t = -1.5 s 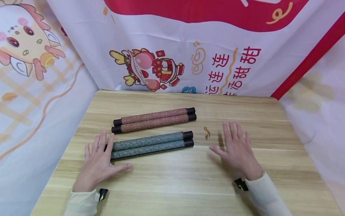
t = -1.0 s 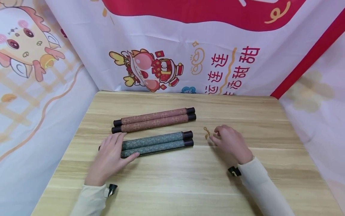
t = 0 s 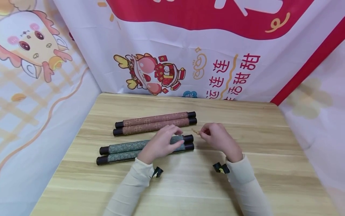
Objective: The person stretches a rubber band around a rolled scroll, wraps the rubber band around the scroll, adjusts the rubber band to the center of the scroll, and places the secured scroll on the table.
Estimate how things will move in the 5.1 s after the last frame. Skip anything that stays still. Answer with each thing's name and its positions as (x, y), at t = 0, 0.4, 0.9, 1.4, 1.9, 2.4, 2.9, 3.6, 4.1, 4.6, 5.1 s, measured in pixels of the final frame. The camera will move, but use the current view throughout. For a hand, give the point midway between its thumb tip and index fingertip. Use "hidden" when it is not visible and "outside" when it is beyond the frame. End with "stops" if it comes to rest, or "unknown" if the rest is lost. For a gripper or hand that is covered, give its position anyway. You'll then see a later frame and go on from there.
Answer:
yellow rubber band: (196, 132) (189, 137) (188, 138) (187, 135) (187, 137) (188, 138) (187, 143) (186, 141) (185, 136) (196, 136) (196, 137)
left hand: (181, 138) (184, 142) (186, 141) (182, 138) (176, 135) (177, 135) (184, 140) (179, 137) (173, 134) (175, 141) (174, 144)
right hand: (197, 134) (189, 139) (185, 141) (188, 139) (200, 132) (194, 135) (187, 142) (188, 143) (190, 136) (194, 132) (196, 132)

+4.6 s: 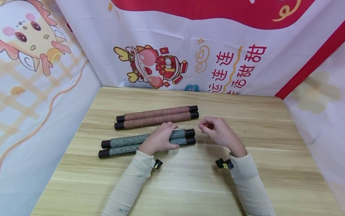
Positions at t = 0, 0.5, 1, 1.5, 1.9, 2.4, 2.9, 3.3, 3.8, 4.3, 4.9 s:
green patterned rolled scroll: (148, 143) (148, 144) (150, 145) (151, 143) (150, 146) (150, 148) (153, 151) (157, 154) (155, 151) stops
yellow rubber band: (198, 131) (198, 132) (198, 132) (196, 132) (195, 128) (194, 127) (192, 132) (192, 133) (189, 135) (183, 133) (183, 135)
left hand: (176, 136) (176, 139) (177, 141) (179, 139) (177, 135) (176, 134) (181, 139) (187, 145) (183, 140) (177, 136) (181, 137)
right hand: (196, 127) (198, 128) (198, 128) (193, 130) (193, 130) (193, 128) (192, 129) (191, 131) (187, 136) (185, 139) (181, 134)

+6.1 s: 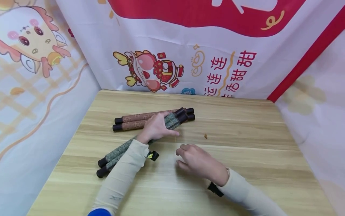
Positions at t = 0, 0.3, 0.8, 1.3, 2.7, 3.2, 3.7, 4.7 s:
green patterned rolled scroll: (143, 142) (150, 145) (148, 146) (140, 148) (150, 145) (154, 142) (156, 142) (157, 142)
left hand: (173, 123) (180, 127) (179, 126) (171, 131) (189, 136) (182, 135) (179, 138) (174, 139)
right hand: (175, 159) (171, 158) (178, 157) (191, 153) (185, 129) (188, 126) stops

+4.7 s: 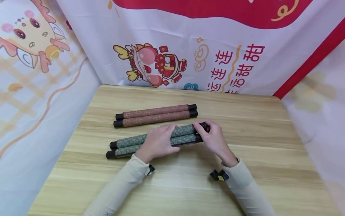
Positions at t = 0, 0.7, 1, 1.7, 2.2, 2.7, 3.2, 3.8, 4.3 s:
green patterned rolled scroll: (158, 140) (159, 140) (160, 140) (160, 139) (142, 143) (139, 141) stops
yellow rubber band: hidden hidden hidden (156, 140) (145, 141) (140, 139) stops
yellow rubber band: (209, 134) (209, 134) (209, 134) (209, 134) (209, 134) (209, 134) (208, 134) (201, 130) (189, 131)
left hand: (176, 137) (183, 135) (179, 135) (157, 140) (146, 142) (141, 139) (142, 138) (164, 134) (186, 130)
right hand: (191, 124) (193, 123) (194, 123) (195, 125) (206, 127) (210, 135) (206, 135) (199, 132) (188, 134)

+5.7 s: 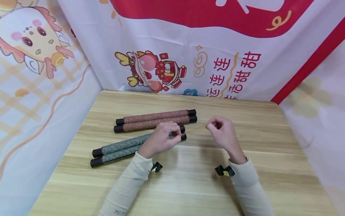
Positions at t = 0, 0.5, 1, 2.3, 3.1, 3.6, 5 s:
yellow rubber band: (194, 129) (196, 126) (186, 135) (189, 140) (189, 143) (188, 147) (187, 141)
left hand: (178, 138) (178, 138) (180, 136) (185, 138) (184, 141) (176, 145) (177, 140)
right hand: (204, 126) (210, 121) (188, 132) (188, 138) (190, 140) (199, 149) (196, 139)

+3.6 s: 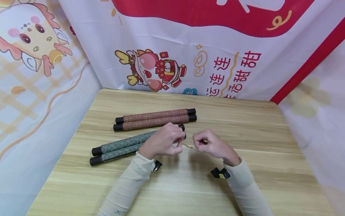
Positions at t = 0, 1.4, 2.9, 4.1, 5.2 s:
yellow rubber band: (188, 146) (187, 140) (192, 128) (196, 123) (201, 130)
left hand: (176, 144) (178, 139) (188, 135) (191, 139) (160, 113)
right hand: (199, 148) (196, 139) (184, 124) (188, 118) (193, 129)

